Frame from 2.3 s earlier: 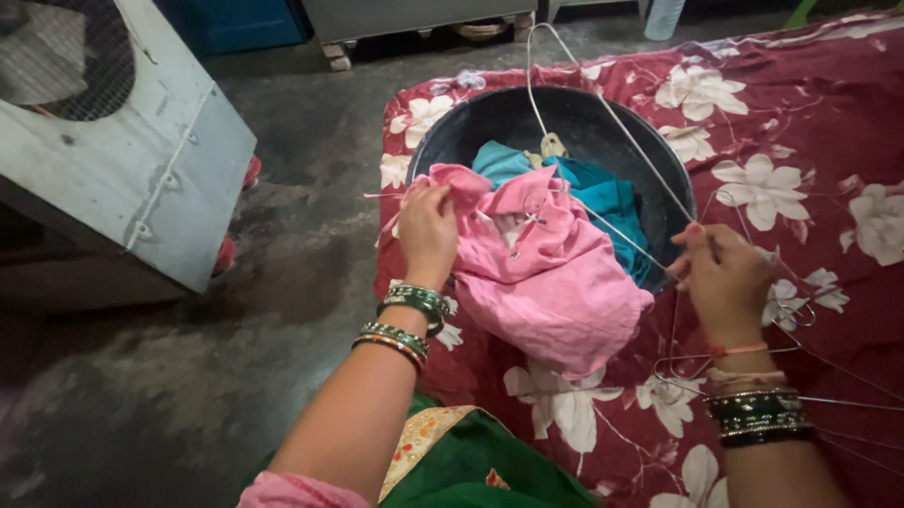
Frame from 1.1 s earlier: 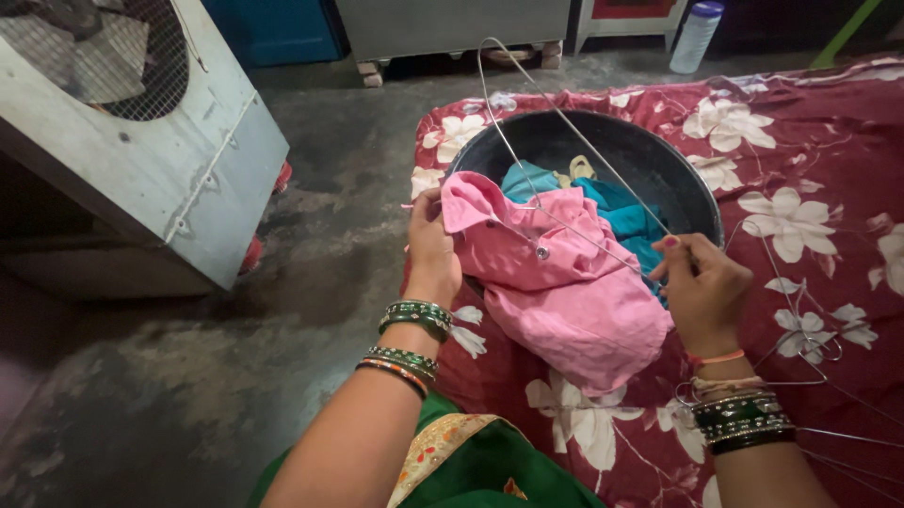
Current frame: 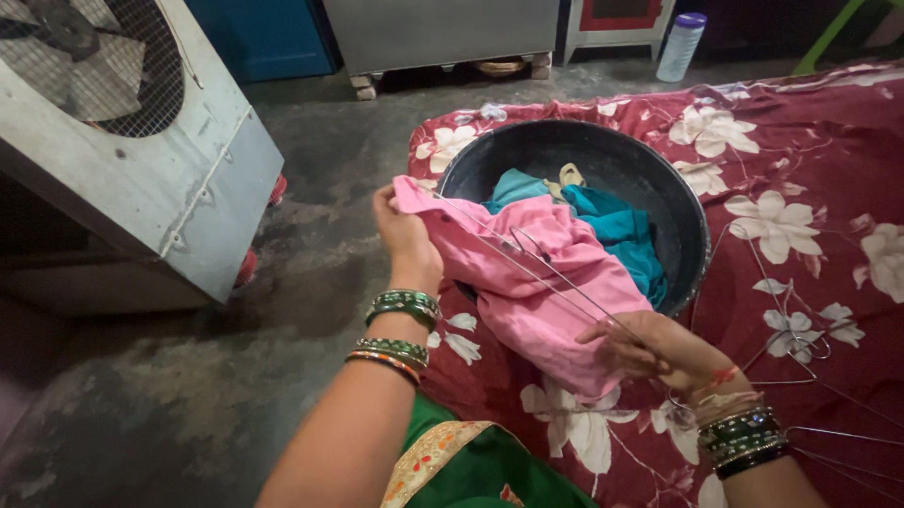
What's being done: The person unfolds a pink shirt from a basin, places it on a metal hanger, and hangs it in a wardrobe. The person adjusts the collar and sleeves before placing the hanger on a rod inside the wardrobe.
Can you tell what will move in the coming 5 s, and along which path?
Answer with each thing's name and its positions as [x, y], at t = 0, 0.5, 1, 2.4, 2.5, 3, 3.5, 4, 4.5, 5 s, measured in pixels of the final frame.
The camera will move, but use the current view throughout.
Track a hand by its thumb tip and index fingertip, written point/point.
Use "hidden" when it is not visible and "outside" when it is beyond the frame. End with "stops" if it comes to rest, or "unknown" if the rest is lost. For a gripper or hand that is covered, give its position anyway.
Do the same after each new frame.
pink button-up shirt: [537, 285] [543, 287] [545, 284] [559, 282] [557, 279] [549, 282] [527, 292] [519, 292] [540, 286] [543, 282]
metal wire hanger: [544, 275] [551, 273] [564, 235] [577, 223] [565, 220] [532, 187] [542, 198] [537, 213] [528, 209] [521, 209]
left hand: [402, 191]/[403, 182] [420, 200]/[420, 198] [436, 194]/[437, 194] [490, 166]/[491, 161] [514, 165]/[511, 159] [515, 172]/[514, 152] [488, 180]/[478, 165] [490, 196]/[485, 182] [470, 214]/[487, 191] [462, 220]/[482, 204]
right hand: [611, 321]/[585, 338] [651, 275]/[637, 279] [652, 261]/[647, 268] [667, 221]/[660, 223] [653, 211]/[649, 211] [629, 169]/[634, 170] [556, 238]/[558, 231] [537, 251]/[543, 251] [608, 247]/[604, 221] [621, 209]/[618, 199]

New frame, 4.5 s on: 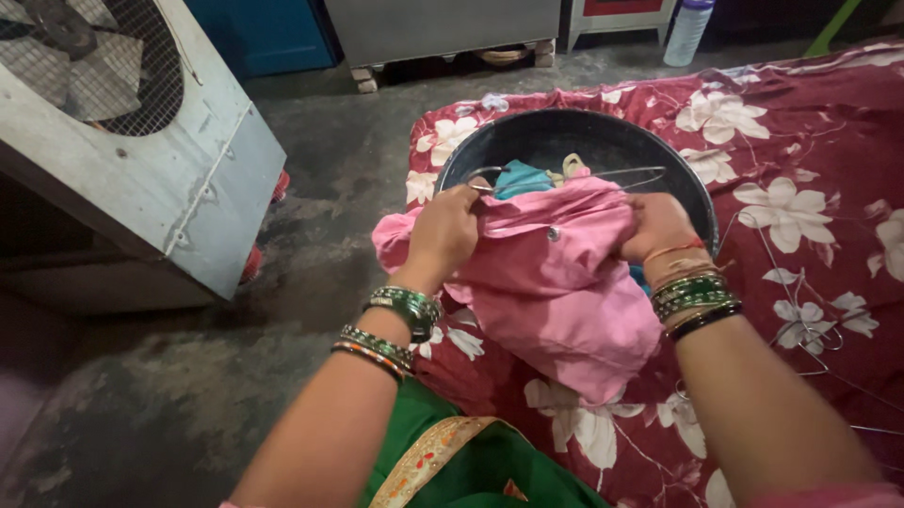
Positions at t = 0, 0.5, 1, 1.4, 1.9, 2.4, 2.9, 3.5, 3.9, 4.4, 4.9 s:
pink button-up shirt: [540, 282] [543, 278] [545, 283] [543, 286] [540, 289] [529, 289] [518, 289] [513, 283] [506, 291] [534, 285] [516, 281]
metal wire hanger: [525, 205] [519, 203] [513, 206] [508, 213] [498, 207] [487, 209] [471, 215] [467, 193] [482, 201] [491, 215] [464, 201]
left hand: [467, 210]/[483, 187] [459, 216]/[479, 200] [456, 217]/[478, 202] [444, 226]/[474, 209] [427, 217]/[446, 198] [423, 210]/[430, 200] [420, 213]/[453, 180] [414, 203]/[434, 169] [421, 217]/[453, 175] [431, 230]/[461, 215] [397, 211]/[410, 197]
right hand: [609, 240]/[605, 214] [622, 201]/[619, 191] [628, 201]/[624, 194] [627, 198]/[627, 194] [628, 201]/[617, 188] [624, 181]/[618, 185] [604, 196]/[606, 208] [575, 203]/[576, 204] [532, 230]/[534, 234] [586, 229]/[579, 209] [591, 148]/[601, 151]

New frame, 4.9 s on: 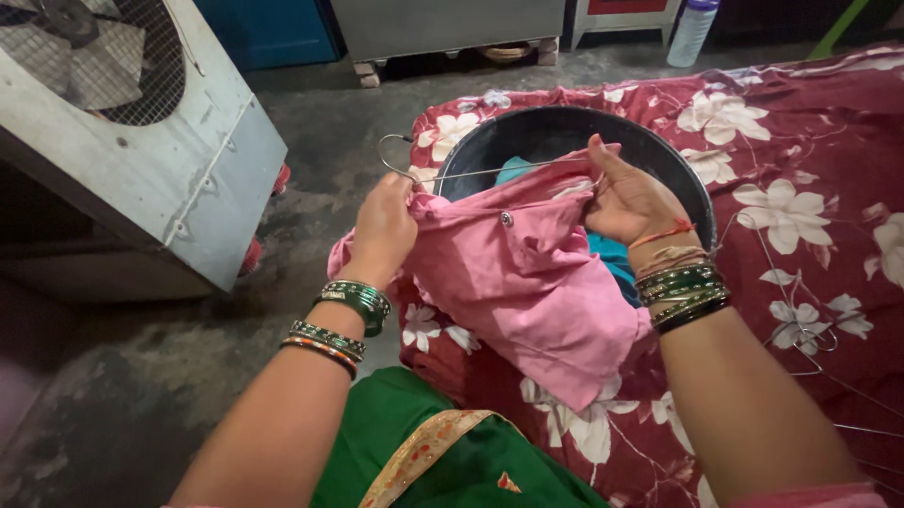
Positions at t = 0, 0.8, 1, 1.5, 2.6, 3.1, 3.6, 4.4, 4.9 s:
pink button-up shirt: [516, 275] [533, 287] [533, 289] [529, 289] [521, 285] [518, 272] [535, 265] [530, 229] [559, 198]
metal wire hanger: [466, 195] [491, 223] [490, 233] [455, 240] [461, 238] [468, 218] [455, 191] [507, 104] [504, 56]
left hand: [399, 203]/[412, 190] [507, 208]/[501, 163] [511, 211]/[537, 184] [501, 223]/[545, 211] [520, 205]/[517, 183] [495, 170]/[507, 131] [504, 146]/[512, 140] [349, 107]/[340, 62] [455, 52]/[453, 34]
right hand: [593, 144]/[603, 148] [587, 157]/[589, 163] [581, 161]/[578, 162] [590, 202]/[580, 188] [563, 187]/[565, 168] [538, 179]/[534, 164] [590, 134]/[586, 134] [678, 119]/[658, 89] [683, 53]/[664, 22]

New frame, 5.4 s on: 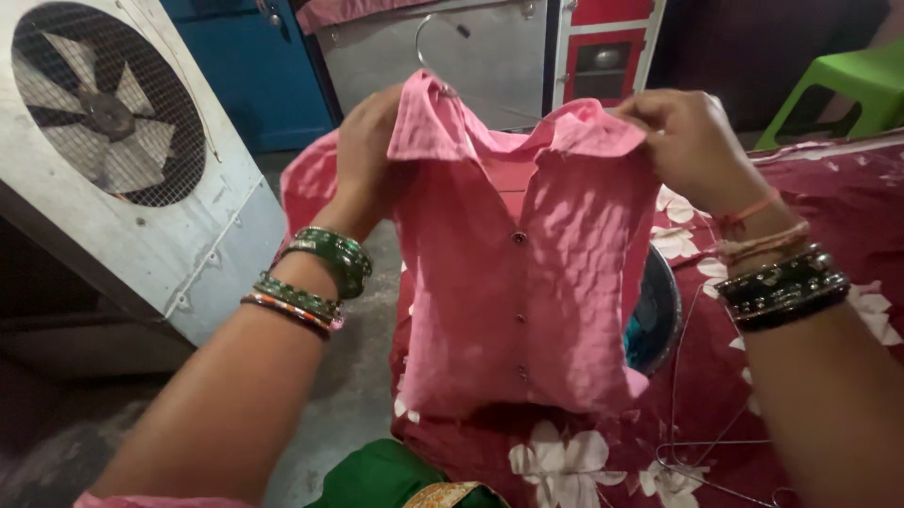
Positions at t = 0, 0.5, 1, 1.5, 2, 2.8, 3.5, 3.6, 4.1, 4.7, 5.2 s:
pink button-up shirt: [520, 254] [536, 277] [521, 277] [525, 282] [504, 278] [507, 290] [502, 289] [500, 291] [512, 297] [509, 291] [513, 289]
metal wire hanger: [473, 130] [495, 123] [486, 136] [496, 146] [471, 151] [500, 159] [468, 159] [474, 161] [500, 157] [468, 156] [476, 158]
left hand: [421, 119]/[420, 90] [446, 114]/[448, 86] [430, 124]/[433, 109] [459, 140]/[459, 120] [429, 144]/[427, 137] [440, 163]/[443, 156] [423, 167]/[422, 151] [427, 168]/[433, 148] [391, 153]/[391, 152] [404, 156]/[405, 144] [407, 152]/[408, 140]
right hand: [630, 124]/[608, 118] [610, 117]/[596, 106] [564, 125]/[563, 128] [563, 103]/[558, 117] [581, 136]/[579, 144] [559, 144]/[559, 141] [590, 166]/[591, 172] [577, 169]/[581, 170] [589, 156]/[589, 152] [598, 169]/[601, 173] [608, 153]/[598, 146]

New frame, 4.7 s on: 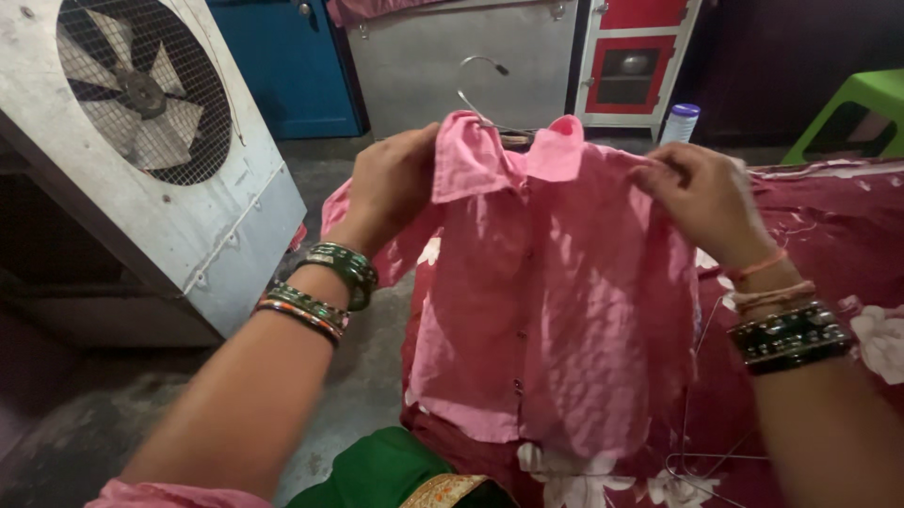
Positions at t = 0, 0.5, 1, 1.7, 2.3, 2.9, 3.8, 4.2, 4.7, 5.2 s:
metal wire hanger: [506, 152] [514, 154] [517, 161] [541, 167] [545, 166] [540, 172] [523, 174] [535, 166] stops
left hand: [445, 148]/[446, 137] [449, 144]/[450, 132] [452, 151]/[450, 145] [480, 156]/[489, 145] [465, 157]/[468, 153] [486, 157]/[486, 149] [471, 166]/[472, 159] [432, 158]/[434, 163] [465, 161]/[462, 165] [471, 161]/[476, 154]
right hand: [635, 173]/[637, 177] [647, 158]/[636, 150] [643, 163]/[635, 152] [611, 159]/[608, 156] [617, 158]/[619, 158] [609, 164]/[610, 163] [610, 175]/[613, 183] [633, 169]/[637, 176] [620, 170]/[620, 179] [649, 165]/[653, 159]

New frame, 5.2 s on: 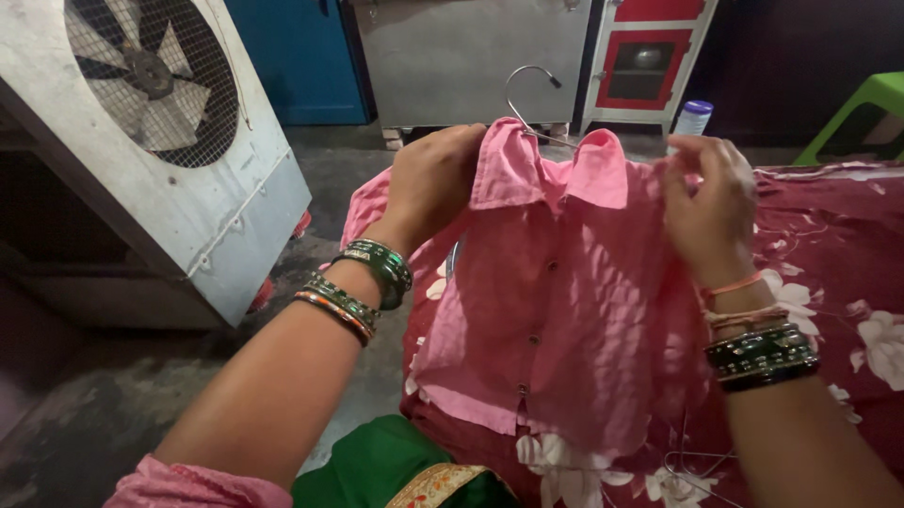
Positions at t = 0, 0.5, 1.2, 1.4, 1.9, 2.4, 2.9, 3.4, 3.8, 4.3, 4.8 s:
pink button-up shirt: [544, 292] [541, 290] [545, 286] [543, 284] [545, 254] [523, 204] [491, 144] [463, 94] [428, 90] [436, 180] [471, 180]
metal wire hanger: [540, 159] [531, 159] [542, 153] [546, 148] [541, 95] [515, 1] outside outside outside outside [475, 23]
left hand: [482, 150]/[486, 143] [468, 149]/[476, 137] [446, 141]/[444, 140] [457, 135]/[448, 136] [442, 82]/[432, 92] outside outside outside outside outside outside
right hand: [663, 159]/[668, 153] [647, 174]/[643, 172] [666, 168]/[667, 166] [666, 166]/[669, 164] [681, 116]/[686, 114] [716, 22]/[726, 25] outside outside outside [612, 41]/[612, 41] [657, 58]/[655, 65]

